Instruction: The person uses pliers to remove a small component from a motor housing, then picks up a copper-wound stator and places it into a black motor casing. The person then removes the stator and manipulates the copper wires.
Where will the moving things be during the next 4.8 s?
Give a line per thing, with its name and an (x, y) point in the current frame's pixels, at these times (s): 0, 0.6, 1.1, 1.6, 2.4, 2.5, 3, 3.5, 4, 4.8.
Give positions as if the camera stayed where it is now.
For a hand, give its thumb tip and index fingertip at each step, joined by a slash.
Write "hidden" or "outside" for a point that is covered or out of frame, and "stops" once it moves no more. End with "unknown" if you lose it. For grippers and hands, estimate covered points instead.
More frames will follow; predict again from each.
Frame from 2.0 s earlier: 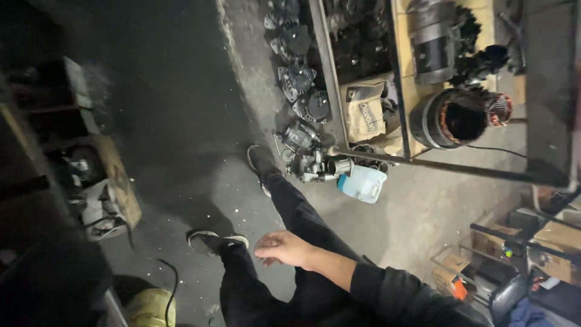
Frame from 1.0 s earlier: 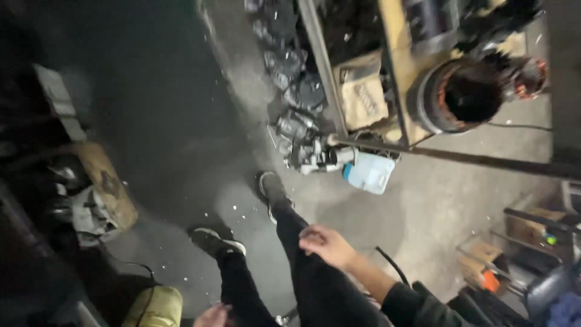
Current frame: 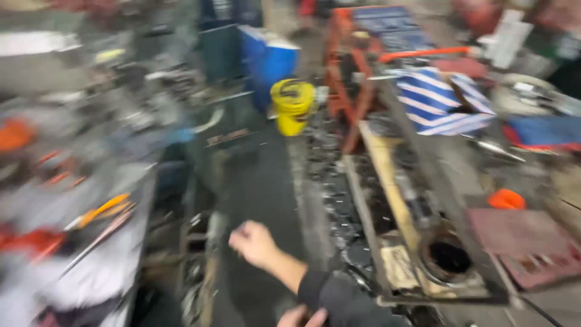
copper-wound stator ring: hidden outside outside outside outside outside outside (9, 163) (55, 172) (40, 175)
alternator housing with dark rotor: hidden outside outside outside outside outside outside (19, 166) (61, 174) (48, 177)
silver alternator end cover: hidden (92, 262) (92, 262) (92, 262) (92, 262) (92, 262) (41, 257) outside stops
right hand: (234, 237)/(236, 239) (147, 24)/(146, 39) (75, 175)/(38, 123) (58, 165)/(1, 125) (60, 174)/(2, 135) (65, 177)/(6, 136) (55, 199)/(23, 142) (90, 157)/(83, 141) (108, 144)/(112, 177) (120, 158)/(123, 179)

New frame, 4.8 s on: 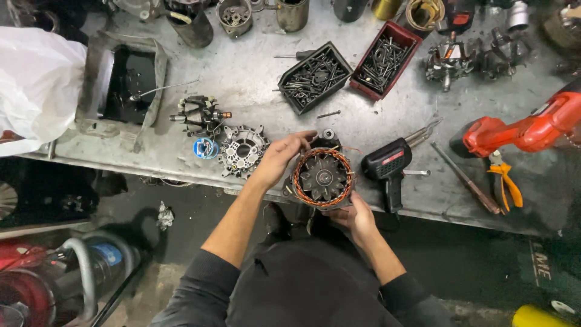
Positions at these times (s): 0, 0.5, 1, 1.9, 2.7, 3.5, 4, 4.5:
copper-wound stator ring: (323, 177) (322, 179) (295, 235) (286, 240) (280, 244) (299, 212) (320, 172) (321, 177)
alternator housing with dark rotor: (322, 176) (324, 178) (315, 235) (297, 238) (291, 242) (318, 208) (322, 166) (321, 167)
left hand: (303, 146)/(310, 152) (318, 132)/(330, 139) (265, 183)/(300, 183) (245, 184)/(286, 178) (252, 183)/(295, 183) (261, 162)/(298, 161) (306, 127)/(313, 128) (289, 151)/(295, 136)
right hand: (354, 192)/(334, 193) (360, 192)/(336, 193) (332, 256)/(325, 218) (335, 223)/(315, 234) (324, 250)/(310, 244) (346, 211)/(341, 194) (356, 176)/(342, 174) (354, 189)/(359, 181)

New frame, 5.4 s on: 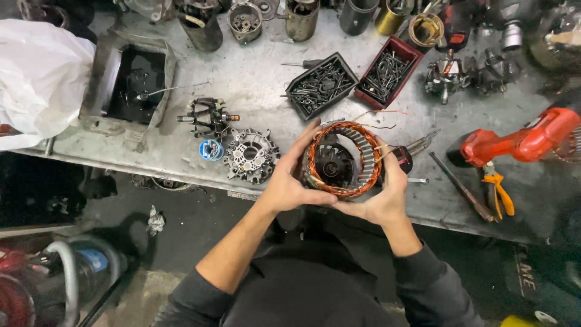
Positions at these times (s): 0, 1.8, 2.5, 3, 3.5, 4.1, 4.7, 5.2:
copper-wound stator ring: (344, 160) hidden hidden (269, 238) (293, 260) (274, 266) stops
alternator housing with dark rotor: (330, 165) (256, 67) (255, 68) (247, 71) stops
right hand: (329, 200)/(367, 136) (268, 97)/(263, 95) (264, 86)/(261, 89) (292, 225)/(285, 205) (328, 231)/(304, 237) (302, 232)/(292, 243) (305, 230)/(288, 244) (304, 229)/(284, 241)

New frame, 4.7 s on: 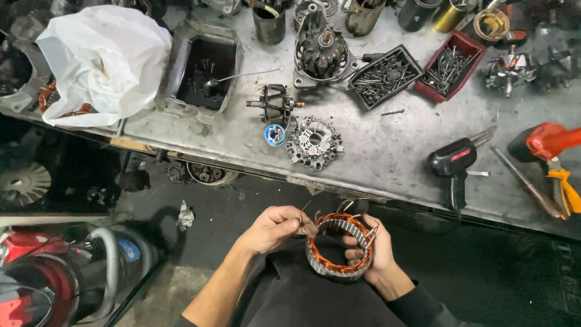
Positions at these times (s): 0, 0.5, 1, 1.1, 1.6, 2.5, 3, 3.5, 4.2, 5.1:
left hand: (295, 221)/(306, 222) (296, 221)/(304, 220) (303, 224)/(310, 222) (304, 223)/(312, 221) (308, 223)/(314, 218) (307, 221)/(311, 212) (311, 208)/(315, 205) (294, 178)/(306, 185) (302, 169)/(308, 181) (310, 175)/(322, 196)
right hand: (368, 216)/(350, 228) (366, 215)/(346, 226) (367, 213)/(345, 223) (367, 213)/(345, 223) (368, 213)/(346, 225) (365, 208)/(339, 219) (361, 211)/(333, 222) (357, 212)/(333, 224) (354, 208)/(333, 222) (348, 216)/(338, 228)

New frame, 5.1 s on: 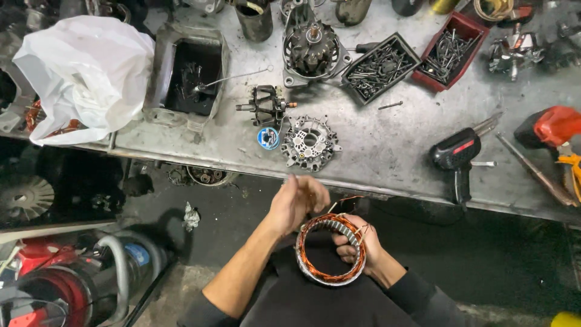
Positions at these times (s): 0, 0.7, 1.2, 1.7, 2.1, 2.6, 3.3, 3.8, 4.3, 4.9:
copper-wound stator ring: (330, 250) (330, 250) (326, 251) (332, 255) (334, 260) (329, 261) (331, 255) (339, 253) (339, 261) (335, 254)
left hand: (303, 179)/(317, 199) (324, 206)/(331, 197) (319, 200)/(321, 208) (318, 181)/(324, 191) (316, 195)/(327, 200) (323, 187)/(341, 191) (333, 209)/(333, 215) (325, 187)/(337, 192) (336, 220)/(340, 225) (336, 215)/(333, 225)
right hand: (347, 214)/(338, 227) (347, 212)/(335, 227) (339, 212)/(330, 229) (345, 215)/(337, 232) (348, 218)/(330, 230) (343, 220)/(329, 234) (345, 218)/(338, 234) (353, 211)/(341, 222) (353, 225)/(343, 225) (349, 214)/(337, 218)

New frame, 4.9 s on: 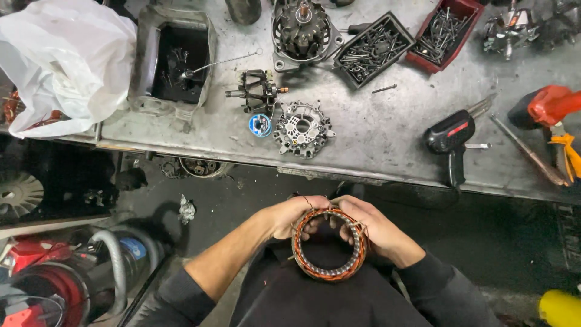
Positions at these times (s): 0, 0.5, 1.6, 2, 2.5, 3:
left hand: (329, 206)/(327, 216) (333, 198)/(338, 210) (324, 194)/(331, 216) (324, 194)/(330, 215) (324, 204)/(321, 220) (312, 203)/(323, 211)
right hand: (342, 205)/(331, 209) (356, 214)/(349, 203) (357, 207)/(355, 200) (367, 195)/(353, 190) (354, 193)/(349, 197) (464, 175)/(435, 176)

